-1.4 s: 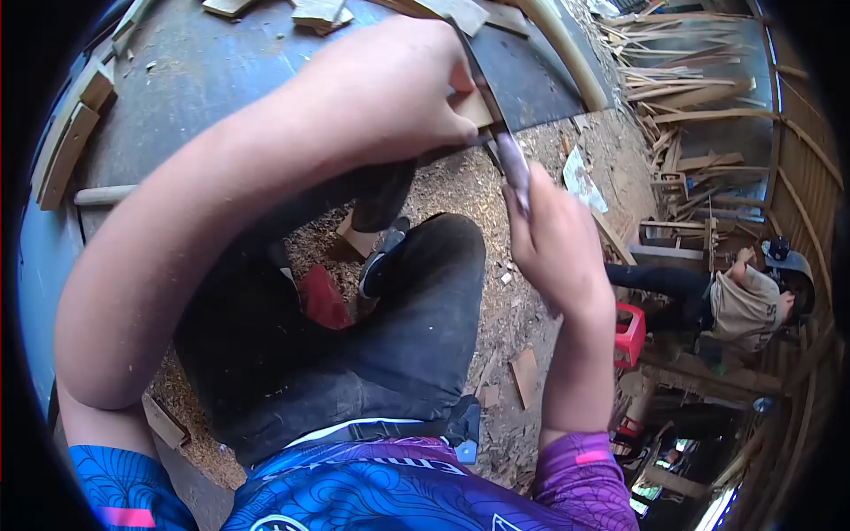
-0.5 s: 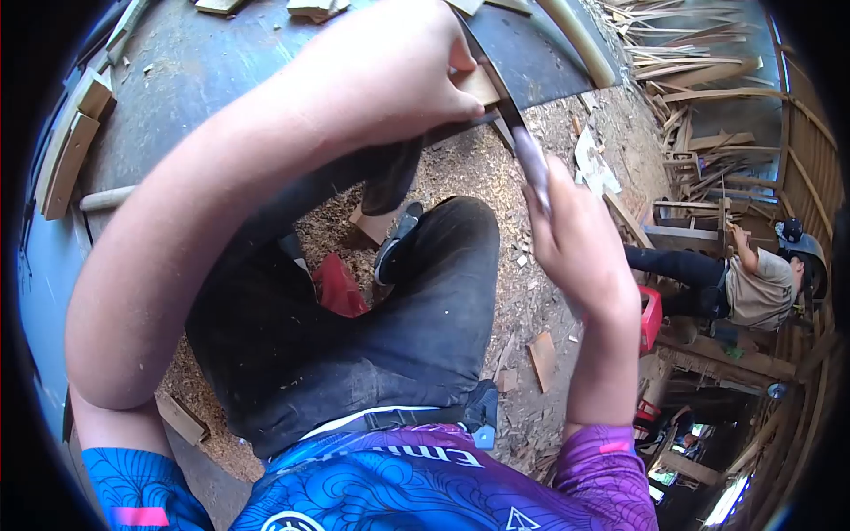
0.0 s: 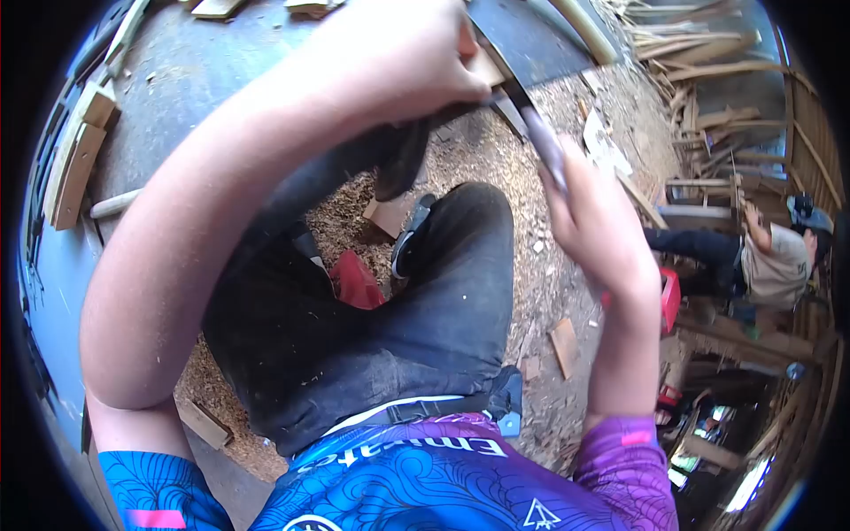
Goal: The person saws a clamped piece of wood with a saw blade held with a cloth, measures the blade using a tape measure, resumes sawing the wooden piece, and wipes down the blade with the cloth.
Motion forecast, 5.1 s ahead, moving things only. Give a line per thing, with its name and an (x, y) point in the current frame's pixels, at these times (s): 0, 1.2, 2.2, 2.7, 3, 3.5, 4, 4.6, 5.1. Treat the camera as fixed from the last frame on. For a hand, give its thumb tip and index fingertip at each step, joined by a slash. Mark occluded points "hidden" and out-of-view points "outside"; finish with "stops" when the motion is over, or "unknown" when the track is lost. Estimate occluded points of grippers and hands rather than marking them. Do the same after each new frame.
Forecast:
metal saw blade: (507, 80) (513, 191) (487, 195) (474, 181) (481, 183) (551, 189) (537, 89) (526, 100) (529, 94)
pale pink cloth: (546, 146) (522, 248) (499, 240) (491, 234) (496, 236) (540, 245) (557, 189) (550, 187) (560, 177)
left hand: (500, 73)/(444, 81) (511, 89)/(473, 54) (505, 76)/(475, 56) (512, 83)/(483, 55) (515, 83)/(486, 53) (503, 87)/(471, 58) (496, 60)/(490, 39) (492, 66)/(493, 34) (490, 39)/(484, 27)
right hand: (550, 173)/(539, 137) (515, 263)/(520, 262) (495, 254)/(497, 254) (485, 241)/(481, 237) (494, 242)/(486, 237) (523, 255)/(526, 232) (548, 223)/(573, 147) (558, 233)/(558, 159) (569, 219)/(575, 139)

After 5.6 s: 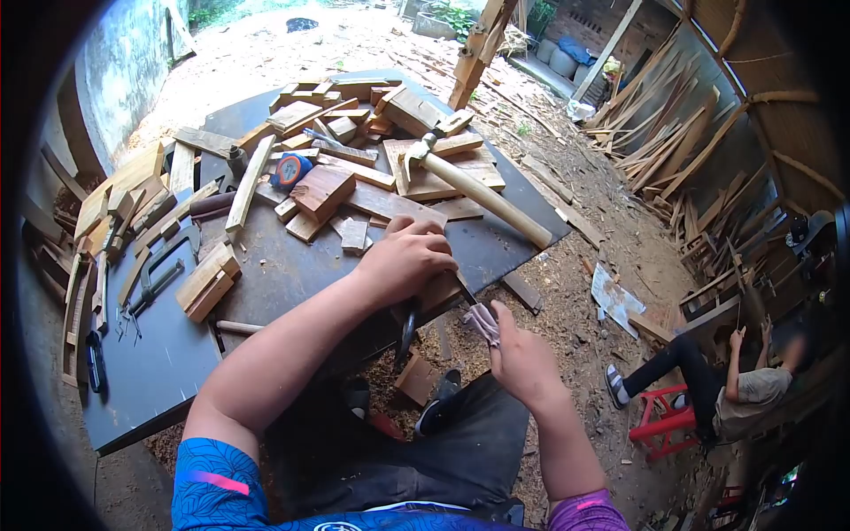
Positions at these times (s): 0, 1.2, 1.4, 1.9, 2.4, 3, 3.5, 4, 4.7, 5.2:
metal saw blade: (464, 284) (459, 282) (450, 272) (443, 263) (449, 266) (456, 270) (468, 297) (464, 289) (454, 280) (443, 266)
pale pink cloth: (482, 323) (474, 319) (475, 319) (478, 319) (481, 319) (487, 317) (487, 335) (489, 329) (480, 321) (470, 303)
right hand: (498, 344)/(497, 314) (484, 341)/(493, 335) (485, 339)/(492, 338) (481, 341)/(491, 338) (485, 339)/(496, 333) (497, 343)/(497, 333) (493, 346)/(499, 343) (490, 340)/(495, 335) (487, 336)/(490, 331) (480, 317)/(487, 317)

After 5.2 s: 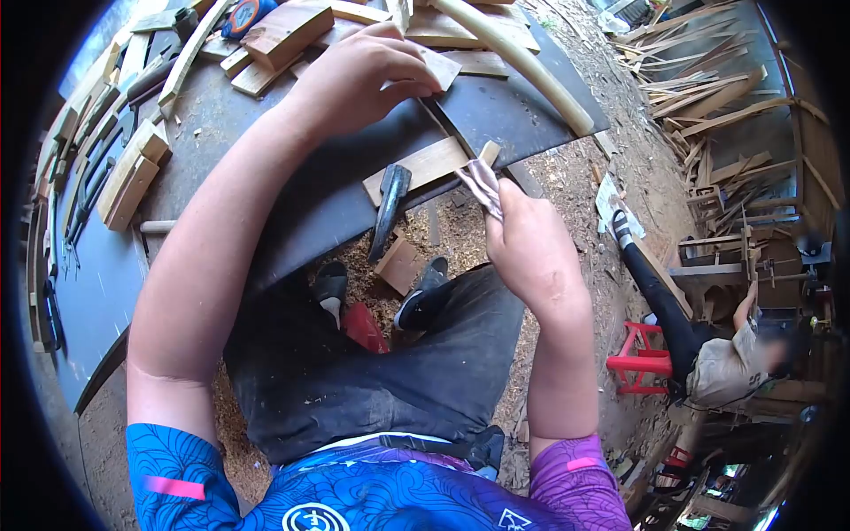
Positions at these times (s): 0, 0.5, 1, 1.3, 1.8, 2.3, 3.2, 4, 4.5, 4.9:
metal saw blade: (452, 130) (507, 236) (472, 240) (471, 245) (469, 144) (444, 103) (446, 127) (466, 157) (453, 137) (454, 138)
pale pink cloth: (482, 186) (516, 285) (492, 284) (495, 288) (488, 242) (462, 186) (469, 211) (487, 234) (472, 199) (470, 200)
small wood offcut: (489, 154) (495, 159) (487, 143) (387, 100) (372, 81) (358, 64) (358, 64) hidden hidden hidden
left hand: (422, 87)/(438, 76) (478, 173)/(506, 124) (480, 156)/(486, 123) (406, 114)/(399, 86) (435, 111)/(433, 103) (433, 130)/(420, 123) (433, 160)/(427, 148) (419, 156)/(416, 148) stops
right hand: (494, 208)/(503, 210) (514, 290)/(518, 285) (495, 297)/(500, 288) (500, 295)/(502, 291) (502, 263)/(504, 230) (473, 215)/(487, 193) (482, 234)/(489, 217) (496, 254)/(498, 234) (492, 223)/(488, 196) (490, 221)/(484, 190)

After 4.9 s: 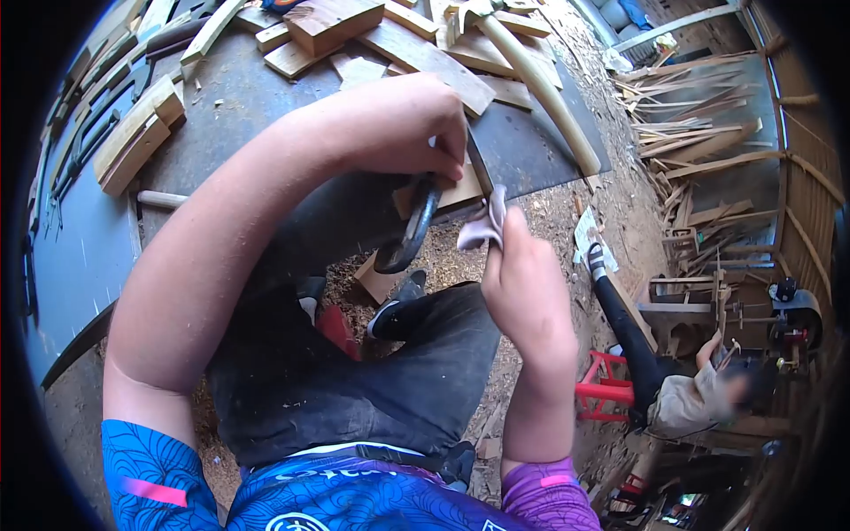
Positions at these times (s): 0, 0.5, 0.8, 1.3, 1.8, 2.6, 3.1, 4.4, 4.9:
metal saw blade: (478, 162) (489, 189) (478, 162) (486, 180) (492, 196) (486, 190) (467, 150) (669, 161) (643, 60)
pale pink cloth: (483, 223) (498, 252) (483, 218) (491, 238) (504, 271) (496, 274) (477, 214) (615, 255) (575, 108)
left hand: (447, 174)/(447, 165) (446, 175)/(452, 166) (448, 174)/(452, 167) (450, 177)/(452, 169) (442, 171)/(439, 162) (453, 109)/(435, 100) (457, 92)/(434, 107) (567, 210)/(507, 211) (549, 131)/(534, 68)
right hand: (500, 246)/(497, 216) (512, 269)/(510, 244) (503, 247)/(497, 216) (503, 260)/(500, 230) (513, 289)/(510, 251) (511, 276)/(500, 237) (492, 238)/(495, 217) (639, 254)/(592, 214) (601, 108)/(600, 92)

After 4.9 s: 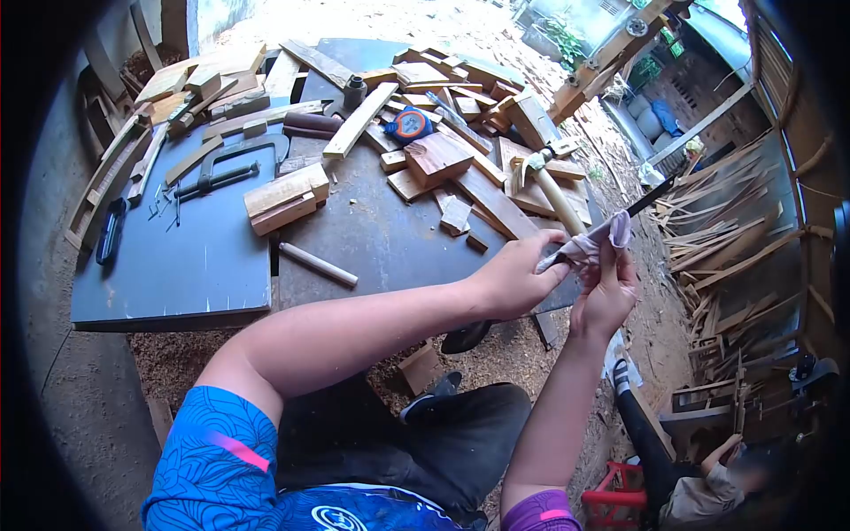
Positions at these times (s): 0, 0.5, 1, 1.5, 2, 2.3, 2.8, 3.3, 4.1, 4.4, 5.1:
metal saw blade: (637, 207) (623, 197) (562, 177) (531, 126) (536, 141) (528, 142) (535, 143) (538, 149) (553, 128) (489, 153) (545, 81)
pale pink cloth: (591, 247) (576, 237) (622, 304) (483, 254) (577, 311) (564, 293) (576, 313) (553, 364) (510, 313) (504, 221) (482, 223)
blue and orange tape measure: (410, 125) (410, 125) (410, 125) (410, 125) (410, 125) (410, 125) (410, 125) (410, 125) (410, 125) (422, 123) (510, 157)
left hand: (571, 266)/(566, 221) (542, 249)/(544, 215) (519, 221)/(509, 173) (500, 178)/(494, 150) (508, 187)/(506, 161) (502, 185)/(502, 158) (508, 187)/(508, 160) (512, 187)/(513, 161) (493, 159)/(471, 152) (429, 138)/(400, 110) (533, 152)/(499, 133)
right hand: (610, 244)/(610, 233) (616, 243)/(610, 233) (651, 262)/(661, 261) (488, 271)/(489, 265) (604, 294)/(606, 292) (572, 301)/(573, 297) (588, 296)/(586, 299) (569, 329)/(561, 332) (523, 290)/(519, 288) (536, 248)/(564, 208) (533, 363)/(544, 337)

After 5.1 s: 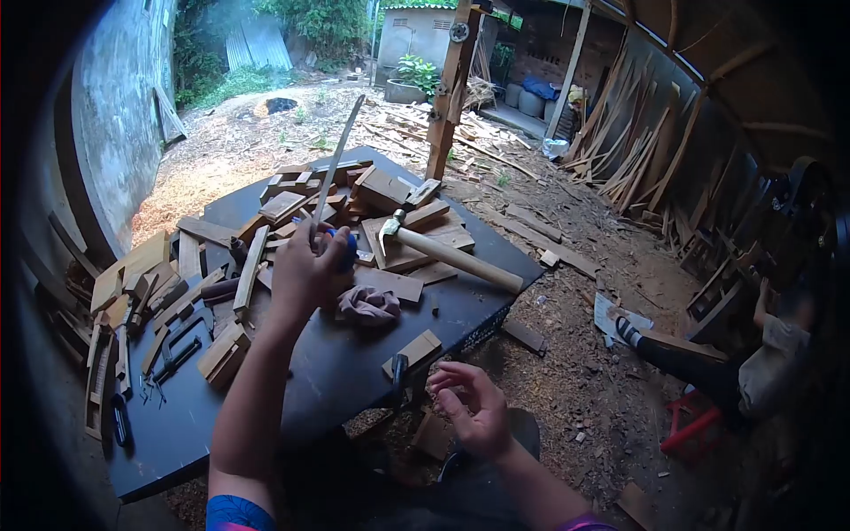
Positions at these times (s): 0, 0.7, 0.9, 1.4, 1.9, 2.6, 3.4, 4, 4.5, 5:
metal saw blade: (331, 175) (476, 298) (470, 303) (463, 356) (437, 304) (437, 304) (435, 297) (422, 301) (390, 292) (389, 306)
blue and orange tape measure: (341, 248) (468, 386) (465, 392) (495, 371) (449, 369) (477, 405) (444, 371) (452, 368) (424, 339) (433, 299)
left hand: (348, 237)/(326, 235) (463, 376)/(467, 349) (457, 368)/(459, 353) (461, 403)/(472, 394) (437, 353)/(433, 352) (416, 344)/(411, 341) (417, 346)/(401, 343) (423, 362)/(423, 356) (408, 341)/(397, 337) (373, 363)/(361, 356)
right hand: (442, 393)/(440, 368) (448, 386)/(473, 345) (444, 406)/(460, 363) (521, 359)/(493, 346) (419, 377)/(451, 343) (470, 383)/(478, 376) (429, 353)/(434, 374) (433, 385)/(453, 345) (413, 329)/(415, 326) (425, 287)/(437, 286)

